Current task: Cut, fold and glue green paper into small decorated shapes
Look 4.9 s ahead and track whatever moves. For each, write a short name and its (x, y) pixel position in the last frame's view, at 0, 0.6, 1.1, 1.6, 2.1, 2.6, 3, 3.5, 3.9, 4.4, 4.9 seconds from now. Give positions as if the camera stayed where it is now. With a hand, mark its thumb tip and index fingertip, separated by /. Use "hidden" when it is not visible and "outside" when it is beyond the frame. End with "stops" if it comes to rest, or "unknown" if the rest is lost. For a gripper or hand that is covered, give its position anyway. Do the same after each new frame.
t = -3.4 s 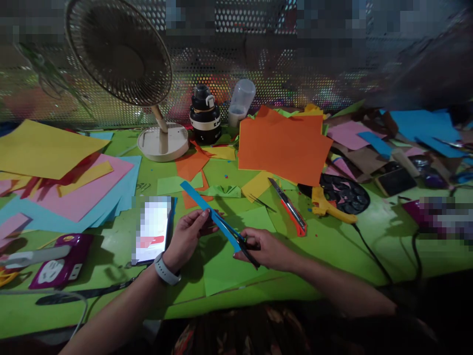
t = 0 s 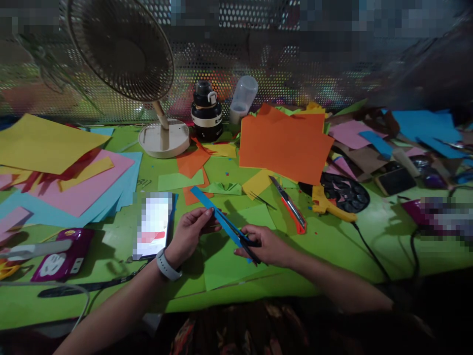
blue paper strip: (219, 218) (221, 221) (226, 224) (226, 227) (227, 227) (231, 232) stops

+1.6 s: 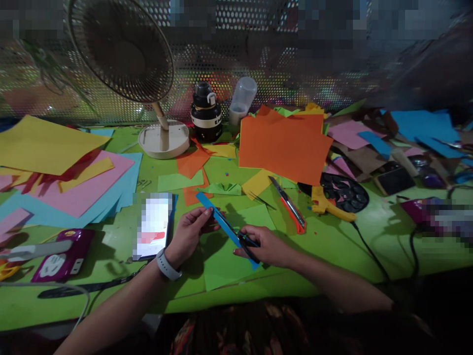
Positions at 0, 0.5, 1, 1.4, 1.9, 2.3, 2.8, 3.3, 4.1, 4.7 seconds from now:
blue paper strip: (226, 227) (226, 227) (231, 233) (231, 233) (231, 233) (231, 234) (232, 234) (233, 235) stops

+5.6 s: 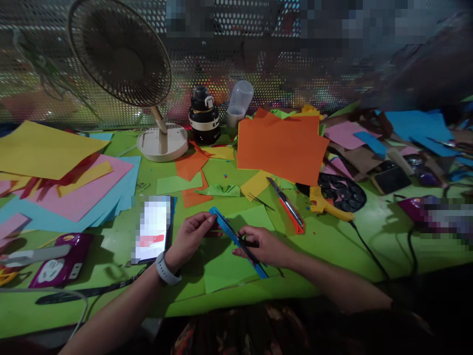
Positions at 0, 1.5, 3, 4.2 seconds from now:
black-handled scissors: (238, 238) (246, 233) (260, 235) (247, 228)
blue paper strip: (236, 240) (238, 244) (252, 218) (224, 211)
narrow blue paper strip: hidden (251, 239) (231, 159) (231, 159)
left hand: (216, 218)/(219, 223) (217, 219)/(220, 222) (239, 187)/(244, 189) (225, 215)/(233, 218)
right hand: (234, 259)/(239, 245) (236, 247)/(239, 238) (251, 253)/(245, 236) (246, 239)/(242, 234)

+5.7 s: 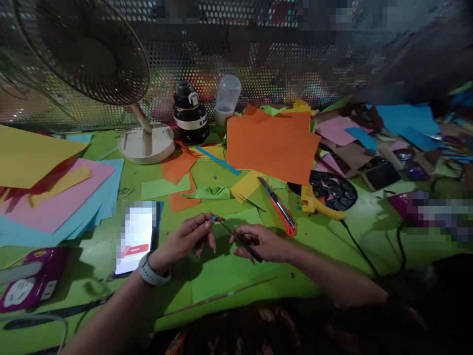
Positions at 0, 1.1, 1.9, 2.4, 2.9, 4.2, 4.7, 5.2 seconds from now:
left hand: (213, 223)/(222, 222) (212, 218)/(219, 223) (209, 218)/(218, 222) (211, 220)/(218, 228) (211, 220)/(220, 226) (211, 216)/(219, 219) (211, 217)/(216, 226) (211, 218)/(214, 229)
right hand: (234, 257)/(233, 246) (235, 251)/(234, 239) (236, 252)/(235, 245) (234, 254)/(234, 247) (234, 255)/(234, 246) (234, 245)/(235, 243) (234, 254)/(234, 246) (233, 253)/(234, 246)

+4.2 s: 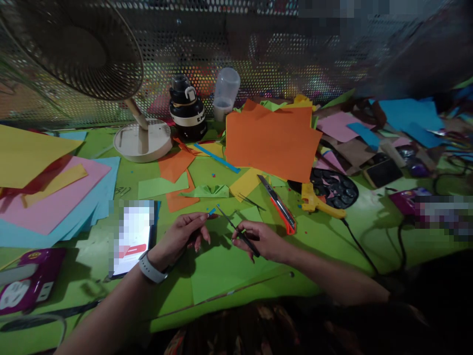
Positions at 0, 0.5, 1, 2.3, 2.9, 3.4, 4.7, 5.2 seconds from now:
left hand: (209, 216)/(218, 219) (209, 217)/(214, 225) (210, 218)/(212, 229) (205, 214)/(208, 222) (208, 216)/(213, 223) (208, 216)/(212, 221) stops
right hand: (233, 245)/(234, 242) (233, 254)/(233, 246) (232, 253)/(233, 246) (233, 252)/(233, 245) (231, 256)/(232, 247) (231, 251)/(233, 244) stops

